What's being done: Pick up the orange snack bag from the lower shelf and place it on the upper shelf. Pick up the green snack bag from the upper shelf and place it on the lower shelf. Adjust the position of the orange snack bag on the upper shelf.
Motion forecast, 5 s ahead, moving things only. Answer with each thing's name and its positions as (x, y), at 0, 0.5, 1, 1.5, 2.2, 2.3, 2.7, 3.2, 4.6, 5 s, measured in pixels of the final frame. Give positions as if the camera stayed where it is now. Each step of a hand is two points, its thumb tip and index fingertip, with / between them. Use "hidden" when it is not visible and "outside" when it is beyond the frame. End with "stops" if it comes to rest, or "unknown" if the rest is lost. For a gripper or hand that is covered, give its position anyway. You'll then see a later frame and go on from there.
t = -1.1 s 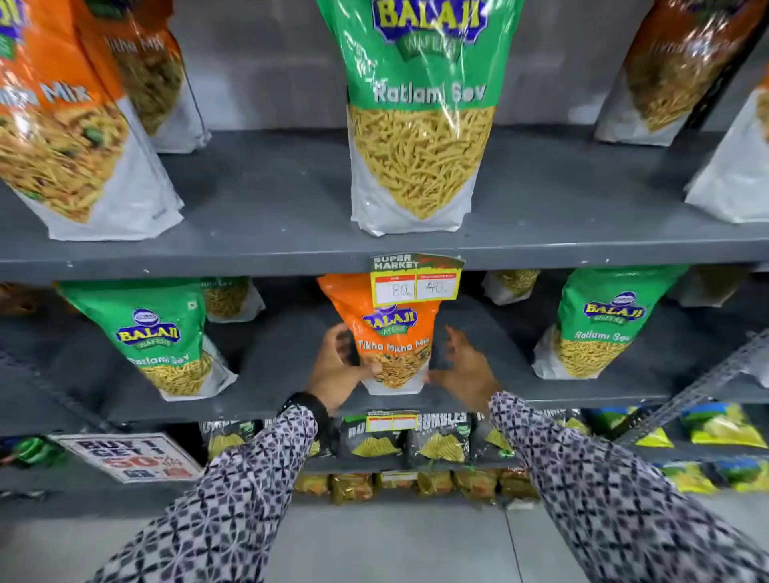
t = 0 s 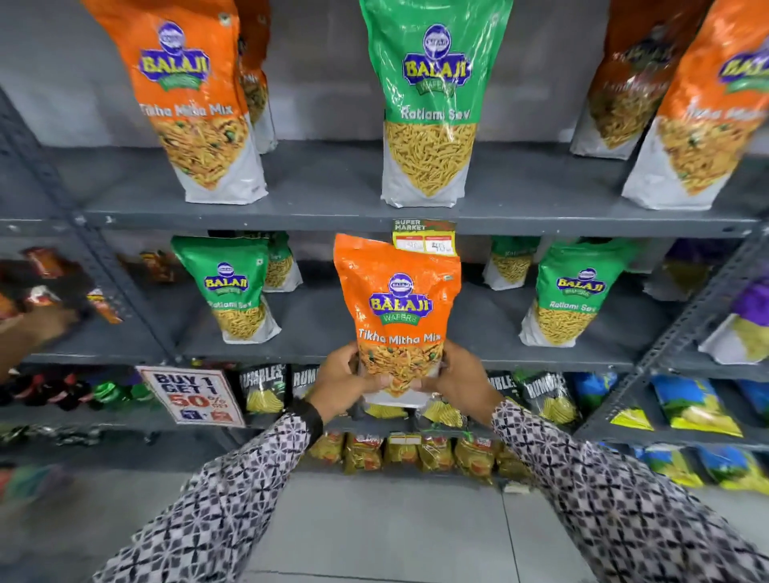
orange Tikha Mitha Mix snack bag: (399, 320) (332, 141) (306, 110) (300, 114) (300, 114) (300, 114) (300, 114) (300, 114) (300, 114) (309, 110)
green Ratlami Sev snack bag: (433, 102) (433, 102) (433, 102) (433, 102) (460, 96) (469, 93) (449, 201) (408, 300) (406, 293) (406, 293)
left hand: (390, 381)/(381, 355) (333, 233)/(323, 206) (315, 166)/(297, 144) (321, 151)/(317, 137) (441, 169)/(418, 126) (448, 173)/(423, 129) (423, 283)/(403, 227) (395, 350)/(381, 320) (300, 190)/(285, 167) (314, 176)/(286, 139)
right hand: (407, 386)/(419, 353) (366, 234)/(390, 185) (335, 168)/(348, 146) (407, 161)/(420, 121) (463, 178)/(491, 139) (471, 183)/(502, 139) (450, 290)/(478, 244) (415, 352)/(432, 328) (385, 200)/(399, 157) (335, 183)/(350, 145)

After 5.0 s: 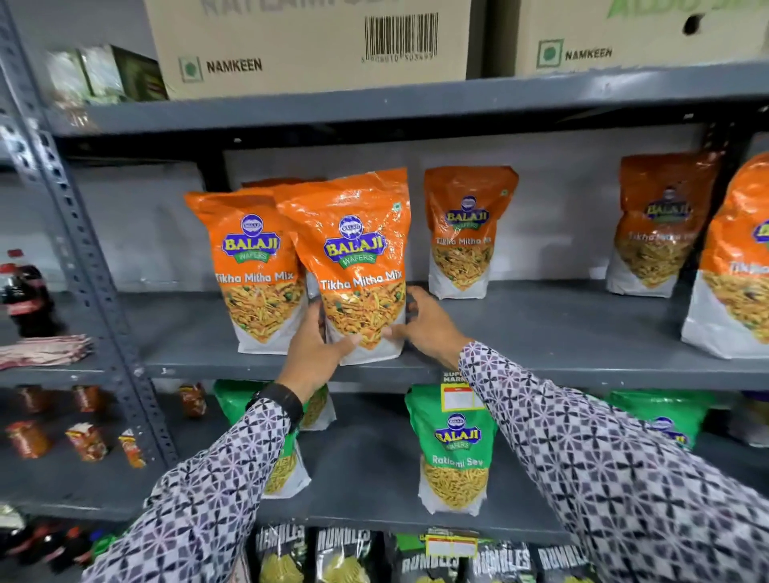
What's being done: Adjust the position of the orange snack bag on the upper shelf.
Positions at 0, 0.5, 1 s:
orange Tikha Mitha Mix snack bag: (357, 266) (437, 264) (461, 265)
left hand: (365, 334)/(338, 298) (437, 337)/(424, 299) (465, 336)/(444, 299)
right hand: (382, 336)/(396, 299) (467, 330)/(480, 298) (496, 333)/(504, 299)

